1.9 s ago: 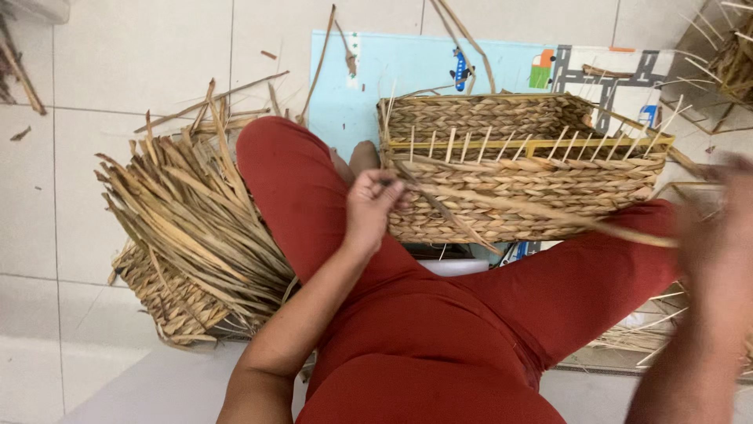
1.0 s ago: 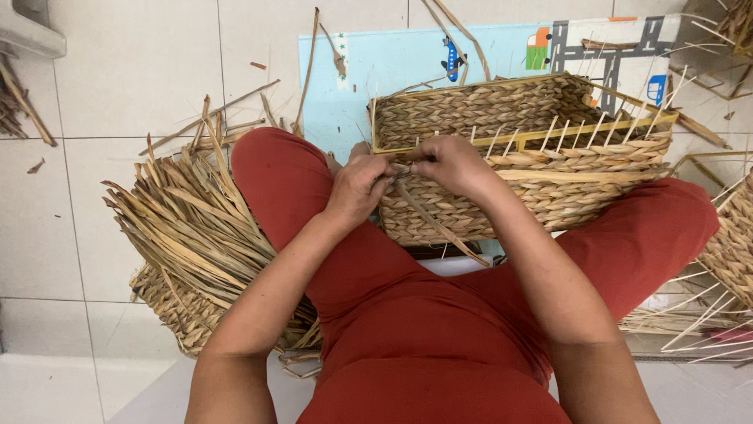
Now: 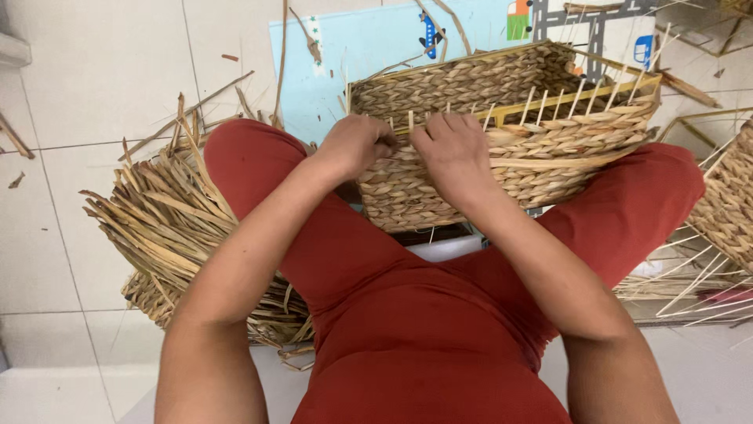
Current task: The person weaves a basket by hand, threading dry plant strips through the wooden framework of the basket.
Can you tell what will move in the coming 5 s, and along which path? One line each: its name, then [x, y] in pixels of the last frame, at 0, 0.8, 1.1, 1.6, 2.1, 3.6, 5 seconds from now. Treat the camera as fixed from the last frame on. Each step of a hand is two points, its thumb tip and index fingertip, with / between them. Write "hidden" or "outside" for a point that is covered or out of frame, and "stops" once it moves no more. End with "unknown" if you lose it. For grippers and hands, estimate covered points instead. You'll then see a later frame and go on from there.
rectangular woven basket: [500, 139] [491, 137] [482, 137] [477, 136] [475, 133] [485, 140] [492, 142]
long tan dried strip: [547, 164] [556, 195] [544, 189] [506, 180] [506, 180] [506, 180] [542, 201]
long pale dried strip: hidden hidden hidden hidden [217, 186] [529, 139] [530, 153]
left hand: [386, 150]/[392, 143] [382, 145]/[383, 147] [386, 143]/[385, 147] [192, 180]/[193, 181] [269, 213]/[251, 212] [336, 184]/[341, 175] [380, 166]/[377, 164]
right hand: [428, 148]/[424, 144] [415, 149]/[416, 147] [417, 158]/[416, 154] [499, 145]/[524, 139] [497, 150]/[512, 147] unknown

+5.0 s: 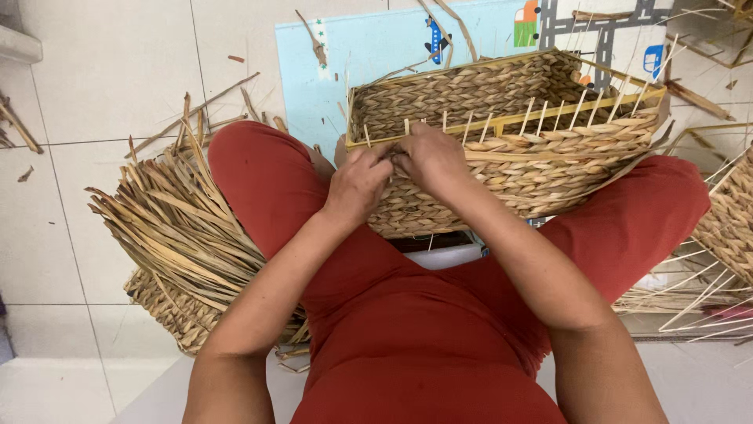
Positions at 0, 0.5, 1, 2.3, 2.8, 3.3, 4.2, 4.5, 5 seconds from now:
rectangular woven basket: [502, 145] [497, 148] [502, 148] [484, 151] [485, 152] [493, 150] [493, 159] [490, 168] [501, 162]
long tan dried strip: [553, 205] [555, 206] [539, 163] [576, 198] [567, 197] [545, 104] hidden hidden hidden
long pale dried strip: [541, 157] [528, 149] [535, 121] [565, 153] [541, 163] [574, 165] [447, 169] [441, 176] [441, 177]
left hand: [388, 169]/[384, 168] [392, 152]/[398, 146] [399, 154]/[398, 146] [406, 162]/[411, 151] [407, 158]/[412, 153] [411, 152]/[407, 151] [424, 147]/[416, 148] [417, 141]/[418, 138] [408, 139]/[411, 128]
right hand: [394, 160]/[403, 159] [429, 186]/[436, 176] [420, 171]/[421, 166] [435, 186]/[447, 169] [432, 209]/[449, 184] [477, 139]/[478, 139] [470, 154]/[466, 133] [467, 154]/[454, 144] [469, 160]/[471, 158]

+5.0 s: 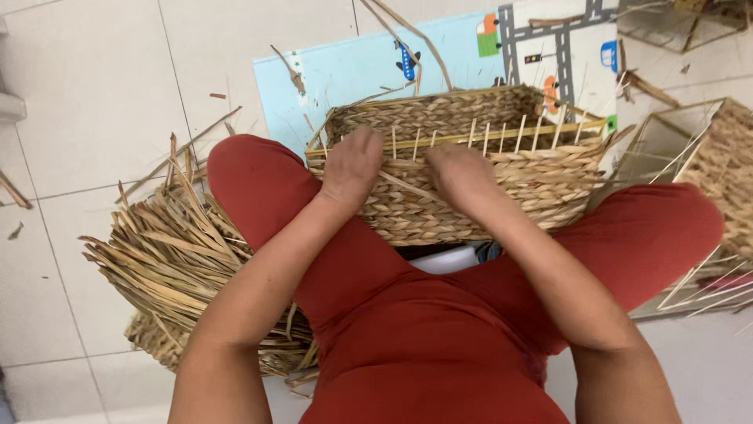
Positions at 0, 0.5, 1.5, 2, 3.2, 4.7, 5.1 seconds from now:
long tan dried strip: hidden hidden [501, 127] [514, 115] [518, 154] [524, 155] hidden
long pale dried strip: [408, 187] [533, 175] [429, 198] [424, 191] [481, 182] [452, 201] [507, 110]
left hand: [373, 154]/[375, 144] [395, 167]/[396, 165] [398, 168]/[395, 163] [395, 157]/[399, 145] [411, 169]/[412, 162] [418, 160]/[416, 157] [421, 160]/[417, 159]
right hand: [432, 168]/[434, 166] [444, 168]/[443, 169] [444, 164]/[446, 152] [447, 177]/[453, 171] [423, 162]/[414, 160] [477, 213]/[486, 214] [569, 173]/[595, 151]

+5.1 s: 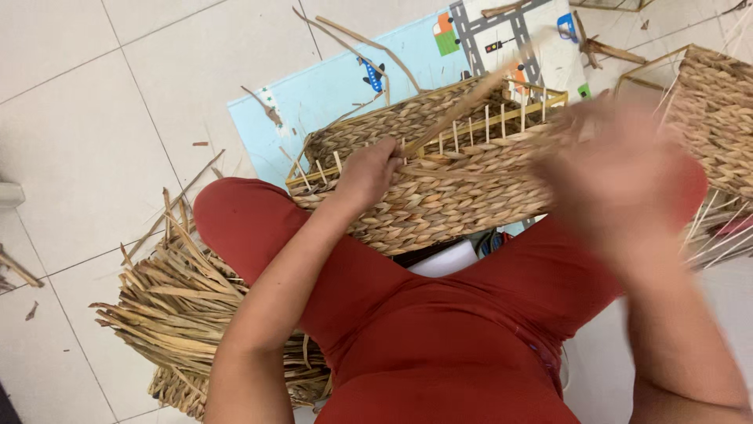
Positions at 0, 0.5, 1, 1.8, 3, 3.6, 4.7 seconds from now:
rectangular woven basket: [431, 165] [434, 167] [437, 163] [440, 159] [446, 154] [458, 155] [462, 155]
long tan dried strip: hidden hidden hidden hidden [479, 230] [504, 204] [504, 204]
long pale dried strip: [471, 100] [494, 98] [510, 113] [494, 104] [501, 113] [503, 115] [360, 96]
left hand: [401, 162]/[396, 162] [397, 164]/[396, 162] [405, 160]/[398, 162] [412, 158]/[408, 158] [406, 153]/[407, 141] [407, 170]/[412, 175] [404, 171]/[409, 172]
right hand: [539, 154]/[559, 128] [412, 180]/[408, 181] [456, 168]/[451, 164] [439, 160]/[443, 156] [421, 177]/[422, 172] [418, 176]/[417, 168] [422, 169]/[420, 160]

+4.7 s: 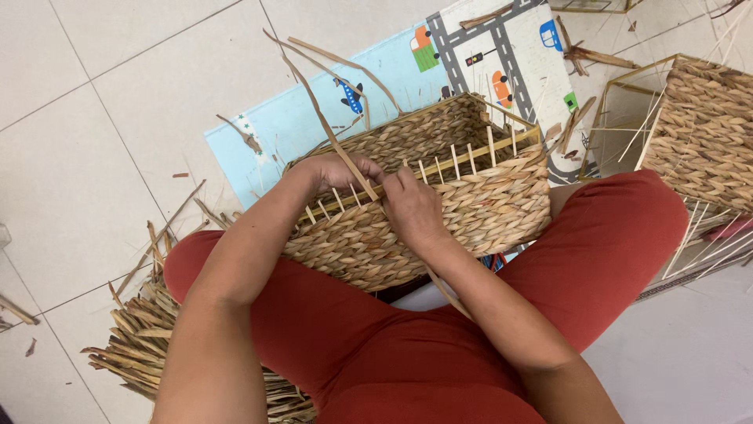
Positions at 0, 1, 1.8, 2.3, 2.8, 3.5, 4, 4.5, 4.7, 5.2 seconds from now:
rectangular woven basket: [421, 193] [415, 195] [414, 186] [414, 186] [414, 186] [407, 195] [390, 207] [370, 215] [367, 223] [367, 223]
long pale dried strip: [324, 121] [302, 121] [410, 229] [432, 256] [321, 135] [338, 173] [360, 219] outside outside [451, 279]
left hand: [377, 193]/[384, 194] [380, 197]/[381, 197] [357, 174]/[360, 174] [356, 169]/[361, 167] [308, 145]/[310, 158] [417, 180]/[411, 165] [356, 222]/[355, 215] [324, 242]/[339, 231] [474, 320]/[495, 268] [204, 226]/[202, 213]
right hand: [392, 195]/[389, 186] [389, 206]/[385, 197] [401, 214]/[404, 211] [413, 217]/[407, 204] [435, 221]/[434, 209] [439, 213]/[440, 203] [495, 179]/[502, 165] [479, 198]/[504, 164] [423, 221]/[427, 190] [468, 192]/[452, 213]

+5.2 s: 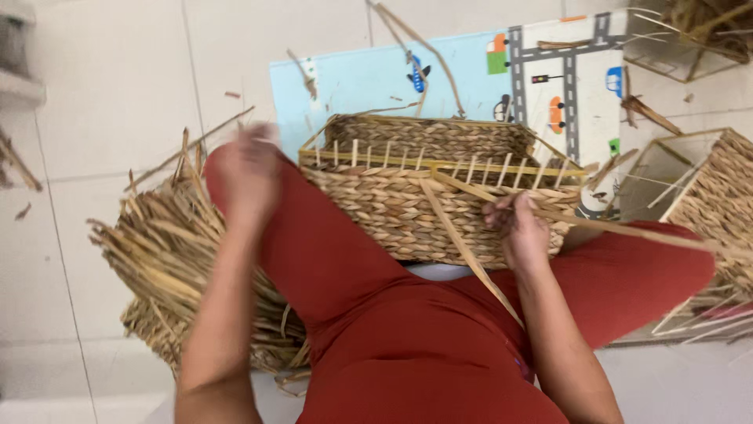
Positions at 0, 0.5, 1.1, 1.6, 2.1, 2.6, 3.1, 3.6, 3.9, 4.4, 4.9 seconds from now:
rectangular woven basket: [438, 192] [438, 192] [438, 192] [438, 192] [438, 192] [438, 192] [438, 192] [438, 192] [438, 192] [422, 194] [424, 195]
long pale dried strip: [576, 220] [460, 240] [460, 240] [460, 240] [460, 240] [460, 240] [460, 240] [460, 240] [460, 240] [580, 249] [594, 239]
long olive-brown dried strip: hidden hidden hidden hidden [177, 217] outside [424, 193] [524, 227] [557, 249] [556, 235] [561, 224]
left hand: [267, 152]/[269, 139] [200, 251]/[202, 255] [204, 256]/[201, 263] [219, 258]/[213, 254] [215, 244]/[207, 249] outside [216, 165]/[214, 155] [405, 194]/[400, 191] [421, 217]/[418, 212] [417, 159]/[418, 149] [408, 172]/[415, 165]
right hand: [522, 193]/[501, 209] [535, 205]/[497, 216] [403, 347]/[381, 331] [376, 345]/[358, 308] [402, 290]/[395, 275] [404, 257]/[395, 248] [596, 225]/[599, 216] [608, 253]/[635, 205] [466, 241]/[454, 219] [449, 200]/[444, 191] [442, 201]/[427, 183]

